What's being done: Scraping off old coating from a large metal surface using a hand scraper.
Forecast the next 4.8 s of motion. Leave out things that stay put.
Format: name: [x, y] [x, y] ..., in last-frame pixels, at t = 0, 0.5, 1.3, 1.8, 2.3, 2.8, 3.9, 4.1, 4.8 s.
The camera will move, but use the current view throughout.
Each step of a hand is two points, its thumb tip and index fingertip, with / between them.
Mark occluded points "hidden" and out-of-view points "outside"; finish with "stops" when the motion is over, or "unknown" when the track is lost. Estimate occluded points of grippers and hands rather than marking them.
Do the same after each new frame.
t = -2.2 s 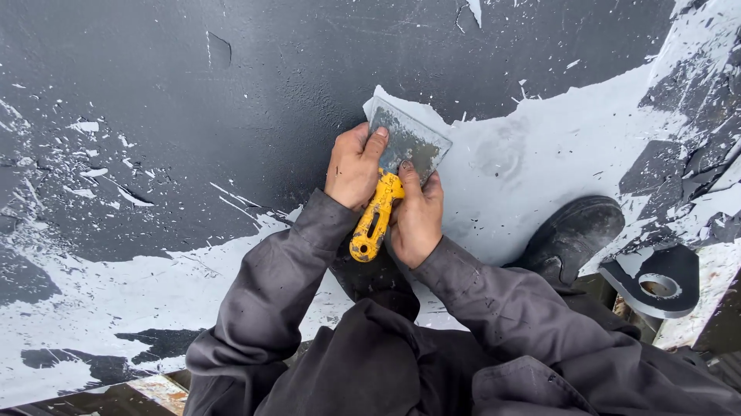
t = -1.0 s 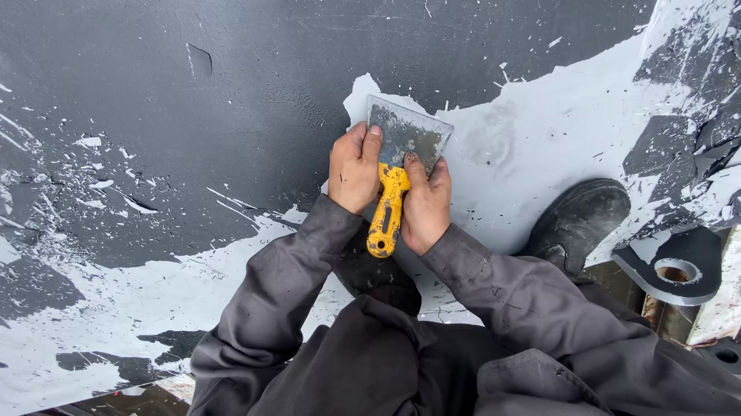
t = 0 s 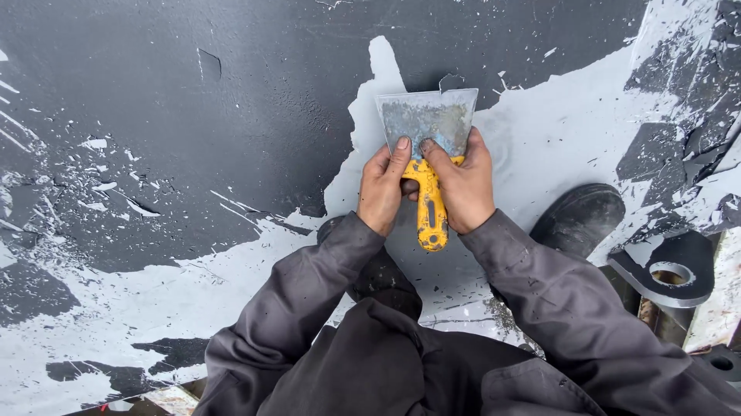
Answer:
metal scraper with yellow handle: [426, 157] [455, 105] [369, 89] [416, 76] [405, 53] [448, 139] [402, 93] [397, 126] [324, 69]
left hand: [400, 138]/[420, 147] [415, 101]/[448, 106] [351, 82]/[359, 77] [400, 69]/[409, 69] [387, 27]/[399, 19] [418, 121]/[432, 116] [370, 102]/[388, 100] [367, 96]/[388, 96] [284, 60]/[310, 52]
right hand: [433, 136]/[442, 124] [444, 85]/[448, 61] [375, 62]/[383, 55] [422, 40]/[427, 36] [418, 28]/[424, 21] [445, 119]/[454, 101] [399, 66]/[407, 52] [401, 107]/[413, 89] [311, 49]/[323, 28]

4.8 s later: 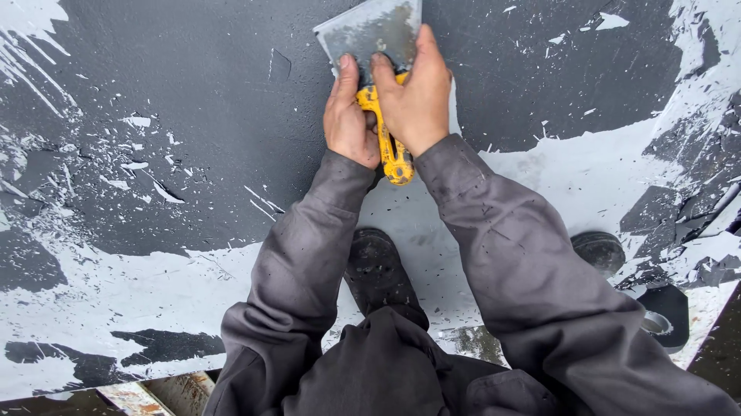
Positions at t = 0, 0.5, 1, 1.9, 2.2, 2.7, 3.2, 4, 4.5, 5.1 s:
metal scraper with yellow handle: [381, 81] [428, 150] [439, 73] [443, 122] [445, 109] [455, 125] [447, 149] [475, 126] [451, 89] [456, 104]
left hand: [343, 65]/[368, 61] [416, 111]/[432, 118] [423, 27]/[435, 41] [442, 85]/[449, 91] [447, 75]/[452, 84] [455, 80]/[461, 91] [445, 102]/[448, 113] [460, 84]/[472, 93] [433, 36]/[443, 51] [432, 60]/[447, 66]
right hand: [375, 61]/[392, 43] [437, 143]/[453, 128] [450, 54]/[464, 48] [460, 116]/[461, 110] [466, 108]/[462, 107] [476, 112]/[473, 108] [464, 139]/[458, 137] [489, 117]/[488, 112] [466, 70]/[467, 60] [471, 85]/[472, 79]

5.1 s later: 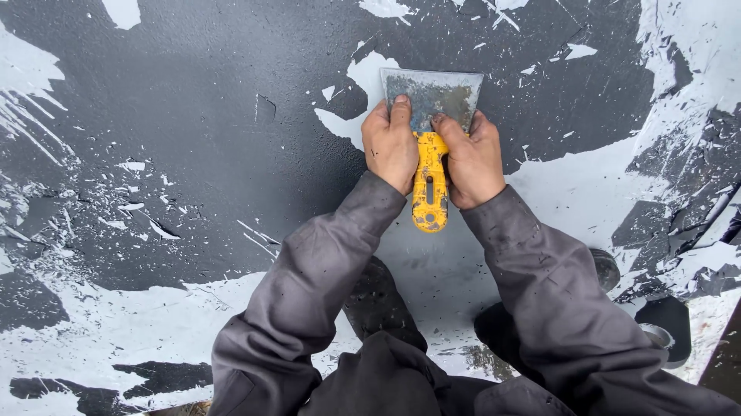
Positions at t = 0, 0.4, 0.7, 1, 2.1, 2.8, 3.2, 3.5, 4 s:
metal scraper with yellow handle: [430, 133] [415, 62] [436, 141] [401, 222] [465, 204] [447, 120] [457, 170] [451, 156] [458, 84]
left hand: [402, 93]/[418, 96] [389, 19]/[399, 33] [424, 95]/[439, 101] [415, 184]/[410, 193] [470, 165]/[479, 174] [437, 76]/[437, 85] [436, 138]/[447, 139] [424, 129]/[432, 132] [429, 61]/[438, 62]
right hand: [441, 115]/[442, 108] [428, 51]/[434, 48] [454, 132]/[450, 122] [420, 224]/[396, 227] [484, 207]/[472, 200] [466, 105]/[464, 99] [466, 155]/[464, 147] [457, 142]/[454, 138] [467, 74]/[465, 64]

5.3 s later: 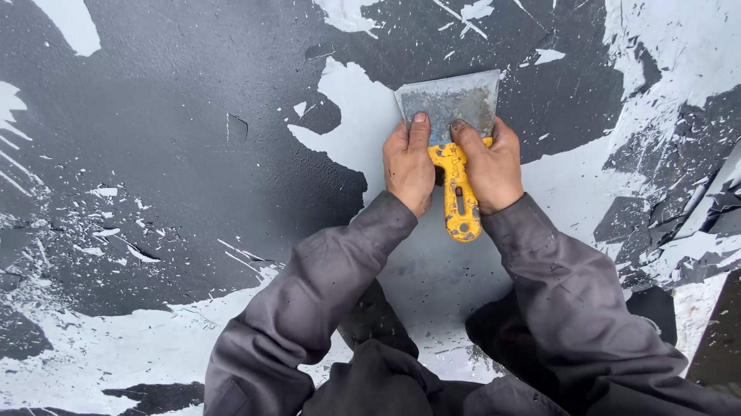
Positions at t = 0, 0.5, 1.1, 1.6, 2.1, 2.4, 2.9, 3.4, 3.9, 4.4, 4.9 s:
metal scraper with yellow handle: [452, 144] [442, 120] [431, 69] [460, 89] [461, 116] [460, 80] [412, 149] [408, 69] [372, 166] [325, 244] [359, 284]
left hand: [422, 111]/[438, 116] [404, 90]/[422, 95] [392, 46]/[408, 67] [414, 69]/[432, 80] [423, 91]/[438, 92] [410, 56]/[423, 61] [376, 117]/[390, 119] [390, 27]/[397, 41] [383, 129]/[389, 127] [335, 229]/[338, 207] [371, 256]/[376, 253]
right hand: [462, 123]/[459, 118] [446, 97]/[444, 91] [436, 57]/[433, 52] [456, 66]/[457, 61] [469, 95]/[461, 91] [455, 54]/[452, 52] [417, 131]/[412, 126] [430, 52]/[424, 54] [389, 158]/[374, 160] [346, 223]/[310, 200] [371, 270]/[359, 257]

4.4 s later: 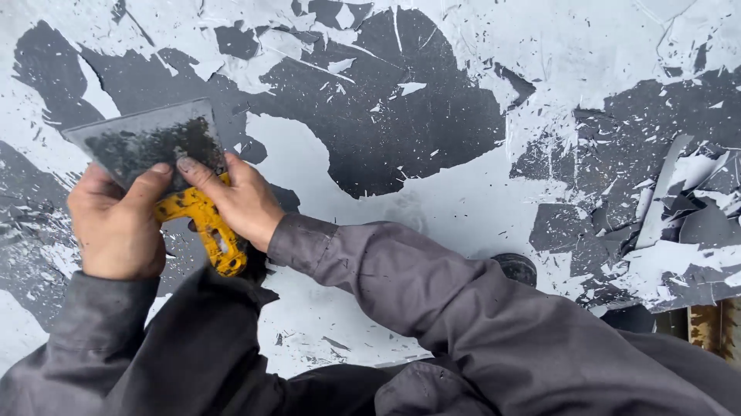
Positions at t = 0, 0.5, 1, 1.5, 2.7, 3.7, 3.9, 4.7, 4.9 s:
metal scraper with yellow handle: [183, 190] [269, 240] [278, 259] [294, 197] [317, 226] [311, 198] [227, 174] [319, 200] [263, 113]
left hand: [167, 169]/[164, 150] [262, 209]/[275, 208] [279, 224]/[283, 234] [297, 152]/[299, 159] [308, 182]/[306, 194] [299, 149]/[310, 153] [208, 126]/[244, 120] [296, 155]/[319, 160] [221, 83]/[275, 105]
right hand: [192, 168]/[199, 166] [278, 227]/[278, 220] [298, 246]/[291, 242] [317, 175]/[314, 175] [329, 199]/[324, 199] [315, 181]/[333, 169] [235, 174]/[269, 146] [326, 186]/[343, 167] [257, 107]/[279, 83]

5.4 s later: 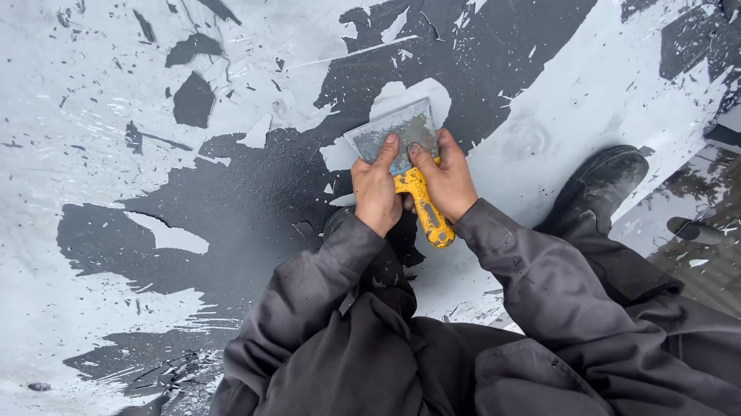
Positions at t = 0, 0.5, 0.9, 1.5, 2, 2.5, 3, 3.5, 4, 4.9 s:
metal scraper with yellow handle: [409, 171] [351, 79] [406, 171] [411, 155] [408, 182] [385, 195] [390, 184] [347, 203] [397, 179] [345, 182]
left hand: [394, 136]/[403, 142] [309, 49]/[340, 62] [381, 134]/[396, 137] [385, 122]/[398, 121] [364, 152]/[388, 146] [362, 178]/[389, 179] [367, 168]/[395, 177] [312, 181]/[333, 169] [356, 160]/[379, 147] [324, 165]/[334, 164]
right hand: [415, 147]/[418, 137] [341, 38]/[345, 34] [398, 151]/[411, 133] [403, 136]/[421, 118] [389, 156]/[392, 139] [388, 179]/[394, 164] [384, 162]/[391, 140] [347, 182]/[353, 163] [383, 153]/[388, 155] [344, 159]/[341, 150]

